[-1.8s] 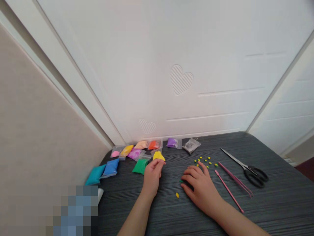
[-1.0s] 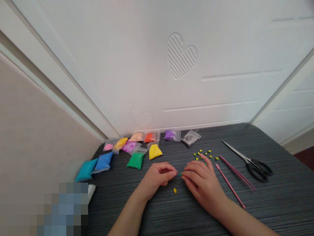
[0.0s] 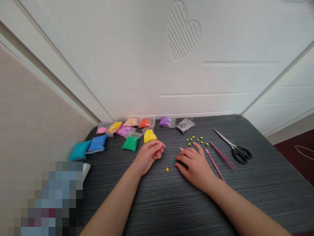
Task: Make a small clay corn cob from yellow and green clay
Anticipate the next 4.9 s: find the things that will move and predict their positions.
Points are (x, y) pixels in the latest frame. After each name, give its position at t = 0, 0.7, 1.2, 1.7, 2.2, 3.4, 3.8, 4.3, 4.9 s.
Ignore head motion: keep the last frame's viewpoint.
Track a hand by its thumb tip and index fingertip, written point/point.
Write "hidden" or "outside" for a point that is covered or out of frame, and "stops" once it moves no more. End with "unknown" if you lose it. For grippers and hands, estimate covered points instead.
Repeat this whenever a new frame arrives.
yellow clay cob piece: (167, 170) (167, 170) (167, 170) (167, 170) (167, 170) (172, 128) (192, 135) (166, 133) (164, 133)
left hand: (163, 144)/(164, 147) (153, 139)/(156, 142) (143, 136)/(148, 139) (144, 136)/(149, 139) (145, 136)/(149, 138) (157, 130)/(159, 129) (158, 140)/(165, 131) (155, 139)/(163, 133) (156, 134)/(162, 135)
right hand: (178, 165)/(176, 161) (179, 168)/(174, 161) (181, 169)/(174, 162) (181, 171)/(173, 161) (175, 171)/(172, 166) (176, 136)/(174, 131) (197, 151)/(194, 135) (170, 145)/(161, 132) (171, 146)/(161, 127)

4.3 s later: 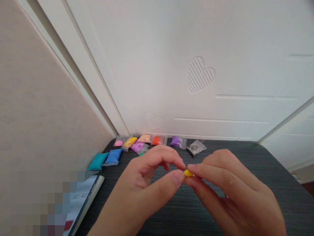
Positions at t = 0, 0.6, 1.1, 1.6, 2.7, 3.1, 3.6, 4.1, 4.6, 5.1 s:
yellow clay cob piece: (188, 173) (186, 170) (191, 172) (193, 171) (196, 166) (197, 166) (195, 167) (194, 165) (175, 205) (176, 201)
left hand: (178, 177)/(185, 172) (179, 171)/(182, 171) (181, 172)/(187, 171) (180, 175)/(187, 170) (180, 175)/(191, 166) (181, 176)/(192, 165) (180, 174)/(191, 164) (138, 142)/(140, 129) (122, 135)/(122, 134) (120, 136)/(120, 133)
right hand: (191, 184)/(185, 173) (190, 184)/(185, 167) (200, 182)/(191, 174) (200, 183)/(194, 173) (202, 180)/(198, 170) (202, 179)/(198, 168) (201, 181)/(195, 171) (200, 177)/(194, 169) (178, 210)/(175, 211) (179, 206)/(177, 205)

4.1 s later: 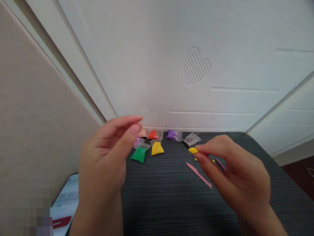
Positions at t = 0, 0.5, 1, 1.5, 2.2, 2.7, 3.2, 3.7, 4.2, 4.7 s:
yellow clay cob piece: (193, 151) (173, 192) (175, 189) stops
left hand: (139, 130)/(141, 117) (118, 128)/(118, 127) (116, 129)/(116, 127) (111, 130)/(111, 127) (107, 131)/(106, 129) (119, 135)/(120, 133) (169, 141)/(171, 143) (180, 152)/(179, 154) (182, 153)/(180, 152) (179, 157)/(179, 156)
right hand: (199, 160)/(195, 151) (177, 196)/(175, 197) (178, 192)/(176, 191) (178, 195)/(176, 193) (187, 187)/(185, 186) (187, 188)/(185, 187) (180, 187)/(178, 180) (179, 182)/(177, 173) (185, 182)/(185, 178) (186, 180)/(186, 180)

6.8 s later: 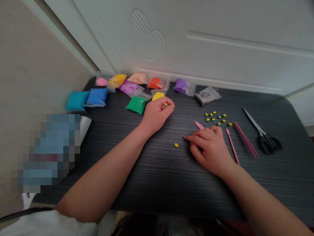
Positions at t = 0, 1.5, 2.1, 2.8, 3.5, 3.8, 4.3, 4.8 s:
right hand: (191, 143)/(185, 139) (191, 143)/(186, 140) (189, 142)/(185, 136) (188, 137)/(185, 135) (190, 144)/(183, 133) stops

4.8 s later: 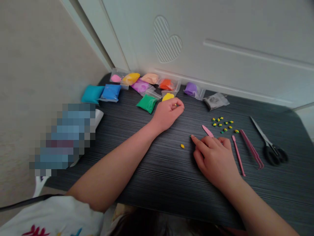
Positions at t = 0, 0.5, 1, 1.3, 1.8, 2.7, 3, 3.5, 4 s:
right hand: (197, 148)/(191, 137) (198, 149)/(193, 140) (200, 149)/(193, 142) (198, 149)/(191, 140) (198, 148)/(191, 140) (197, 139)/(194, 137) (195, 141)/(195, 139) (195, 151)/(194, 134) (191, 155)/(191, 137)

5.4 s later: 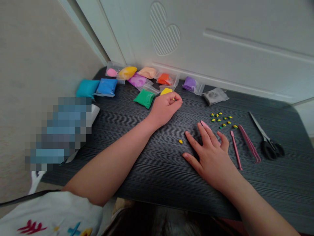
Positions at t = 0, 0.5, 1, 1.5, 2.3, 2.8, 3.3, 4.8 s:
small green clay piece: (220, 128) (220, 128) (220, 128) (220, 128) (220, 128) (220, 128) (222, 127) (209, 133)
left hand: (181, 102)/(182, 105) (180, 102)/(182, 105) (180, 102)/(182, 105) (180, 102)/(182, 105) (180, 102)/(182, 105) (180, 103)/(182, 104) (181, 103)/(183, 105) (189, 115)/(188, 115)
right hand: (186, 153)/(188, 134) (188, 151)/(190, 132) (186, 153)/(187, 134) (188, 151)/(190, 131) (196, 133)/(193, 132) (225, 127)/(223, 126) (226, 130)/(223, 127) (213, 132)/(211, 131)

